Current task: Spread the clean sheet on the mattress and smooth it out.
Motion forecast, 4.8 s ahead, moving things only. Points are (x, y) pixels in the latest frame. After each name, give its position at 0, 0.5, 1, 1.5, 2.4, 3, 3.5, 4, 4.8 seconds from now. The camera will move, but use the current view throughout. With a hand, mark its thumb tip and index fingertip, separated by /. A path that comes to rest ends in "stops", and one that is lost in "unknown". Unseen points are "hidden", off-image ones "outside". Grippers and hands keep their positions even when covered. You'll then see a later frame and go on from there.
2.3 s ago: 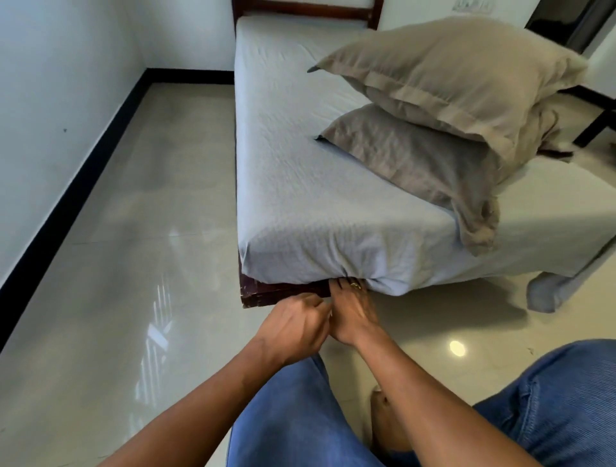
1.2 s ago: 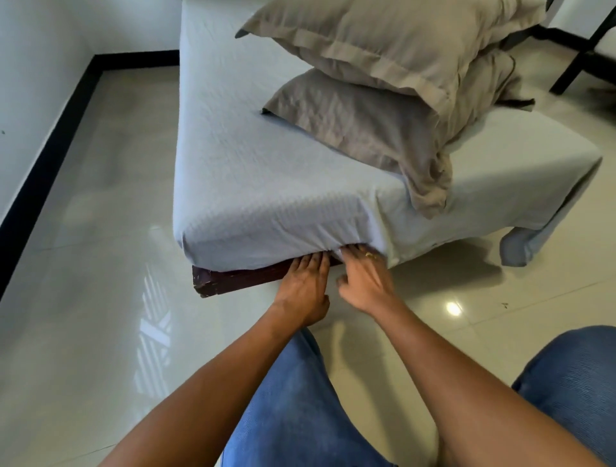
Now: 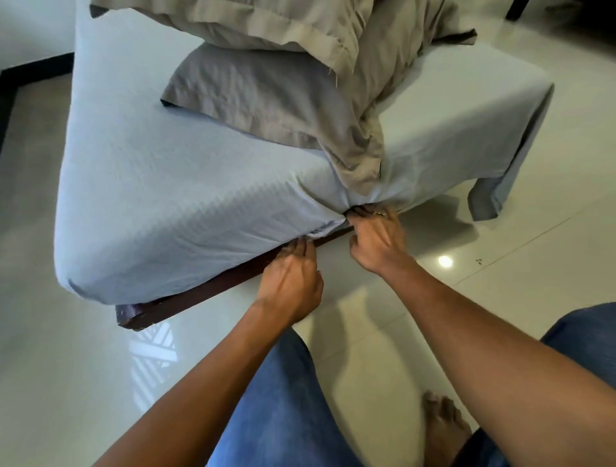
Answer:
light grey bed sheet: (250, 173) (256, 173) (250, 173) (255, 175) (393, 148) (414, 143) (420, 130) (426, 118) (447, 54)
left hand: (318, 268)/(306, 233) (347, 258)/(335, 221) (346, 261)/(344, 214) (363, 250)/(358, 208) (421, 224)/(411, 185) (450, 209)/(431, 176) (458, 196)/(442, 173) (498, 161)/(476, 147) (514, 69)/(482, 61)
right hand: (356, 240)/(351, 223) (358, 240)/(344, 227) (369, 244)/(355, 218) (381, 235)/(371, 216) (434, 208)/(419, 176) (458, 199)/(435, 179) (479, 178)/(465, 166) (529, 150)/(520, 142) (512, 37)/(471, 46)

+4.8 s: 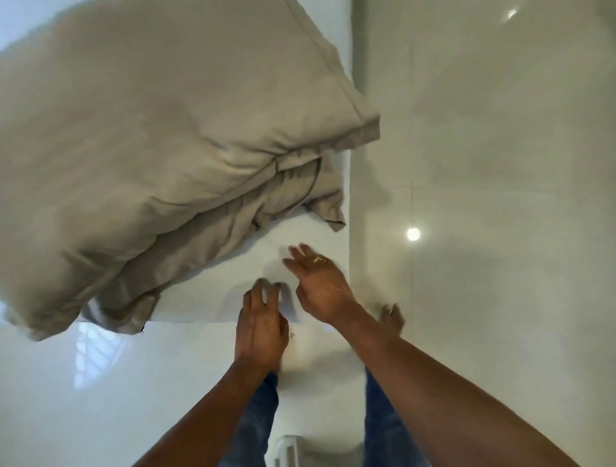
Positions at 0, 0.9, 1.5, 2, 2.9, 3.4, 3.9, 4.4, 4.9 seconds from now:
light grey bed sheet: (250, 270) (332, 16) (303, 244) (324, 254) (350, 258) (339, 254) (336, 245) (354, 255) (352, 246)
left hand: (276, 322)/(276, 290) (355, 345)/(328, 332) (287, 316)/(282, 311) (322, 319)/(312, 309) (312, 337)/(315, 305) (328, 339)/(322, 309) (338, 318)/(338, 307) (367, 319)/(369, 320) (356, 319)/(357, 324)
right hand: (307, 289)/(290, 263) (361, 291)/(336, 288) (282, 322)/(266, 325) (304, 324)/(290, 324) (368, 306)/(357, 306) (355, 294)/(348, 296) (357, 282)/(351, 291) (365, 282)/(358, 292) (366, 299)/(360, 308)

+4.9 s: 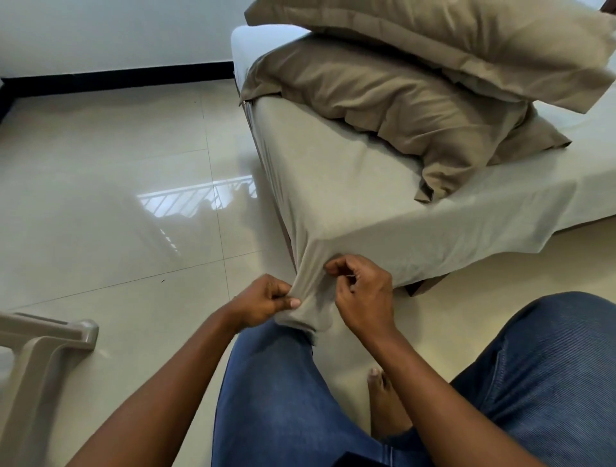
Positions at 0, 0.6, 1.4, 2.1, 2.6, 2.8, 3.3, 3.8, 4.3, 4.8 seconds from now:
light grey bed sheet: (414, 207) (405, 205) (403, 209) (421, 210) (438, 212) (429, 214) (445, 211) (459, 199) (461, 193) (468, 194)
left hand: (301, 303)/(293, 312) (284, 285)/(300, 272) (328, 309)/(338, 307) (298, 290)/(319, 269) (316, 299)/(324, 282) (316, 308)/(327, 272) (345, 305)/(352, 264) (354, 298)/(361, 261) (359, 298)/(369, 255) (361, 292)/(364, 252)
right hand: (344, 276)/(331, 268) (332, 279)/(344, 291) (319, 292)/(310, 276) (316, 312)/(320, 289) (333, 297)/(332, 283) (337, 303)/(336, 277) (352, 312)/(350, 275) (370, 298)/(359, 268) (364, 272)/(366, 257) (382, 269)/(390, 271)

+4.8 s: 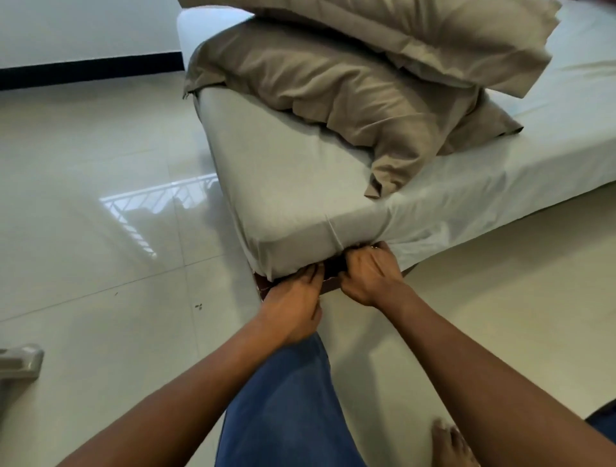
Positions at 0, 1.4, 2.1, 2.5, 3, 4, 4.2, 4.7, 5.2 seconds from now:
light grey bed sheet: (424, 188) (448, 170) (450, 167) (451, 174) (450, 174) (481, 168) (482, 162) (517, 148) (532, 140)
left hand: (319, 297)/(322, 255) (272, 263)/(254, 268) (257, 265)/(240, 269) (252, 253)/(236, 251) (230, 235)/(243, 241) (405, 273)/(394, 234) (421, 264)/(398, 233) (448, 251)/(414, 227) (476, 248)/(456, 210)
right hand: (342, 271)/(351, 271) (260, 314)/(275, 273) (258, 305)/(269, 266) (282, 306)/(285, 282) (363, 278)/(353, 261) (403, 246)/(400, 235) (422, 248)/(411, 231) (462, 241)/(454, 222) (498, 223)/(488, 211)

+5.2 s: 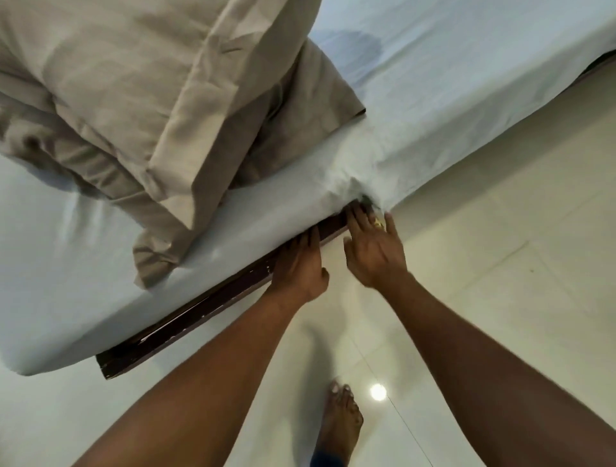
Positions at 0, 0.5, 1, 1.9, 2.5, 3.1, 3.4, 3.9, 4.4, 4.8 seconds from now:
light grey bed sheet: (395, 116) (411, 89) (420, 61) (439, 48) (443, 52) (467, 39) (458, 35) (498, 11) (500, 10) (500, 25)
left hand: (328, 269)/(311, 222) (365, 241)/(350, 198) (404, 220)/(389, 178) (458, 166)/(439, 165) (493, 162)/(474, 126) (529, 140)/(508, 106) (555, 114)/(550, 117) (523, 103)/(510, 108) (531, 107)/(533, 108) (566, 108)/(569, 108)
right hand: (349, 241)/(351, 213) (390, 201)/(386, 190) (439, 183)/(441, 150) (499, 158)/(487, 129) (528, 142)/(521, 109) (561, 111)/(557, 89) (549, 106)/(548, 87) (589, 52)/(587, 58) (570, 91)/(582, 85) (575, 99)/(573, 98)

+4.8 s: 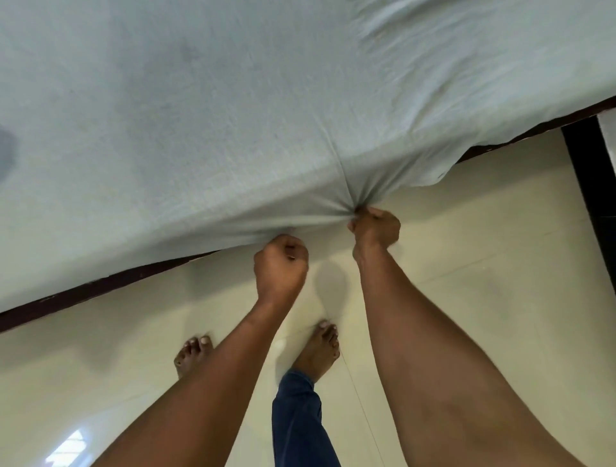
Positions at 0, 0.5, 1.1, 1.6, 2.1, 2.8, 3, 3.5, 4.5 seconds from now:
light grey bed sheet: (269, 116) (262, 111) (256, 128) (241, 132) (206, 145) (191, 142) (192, 126) (222, 119) (304, 51)
left hand: (297, 249)/(305, 248) (318, 251)/(301, 216) (305, 258)/(291, 207) (258, 276)/(250, 239) (232, 270)/(241, 234) (171, 297)/(187, 267) (167, 291)/(183, 278) (274, 259)/(283, 214) (370, 243)/(367, 194)
right hand: (358, 218)/(360, 214) (363, 223)/(367, 202) (311, 231)/(326, 195) (309, 231)/(317, 202) (260, 242)/(259, 224) (212, 279)/(207, 250) (202, 285)/(198, 252) (284, 243)/(291, 203) (383, 208)/(397, 163)

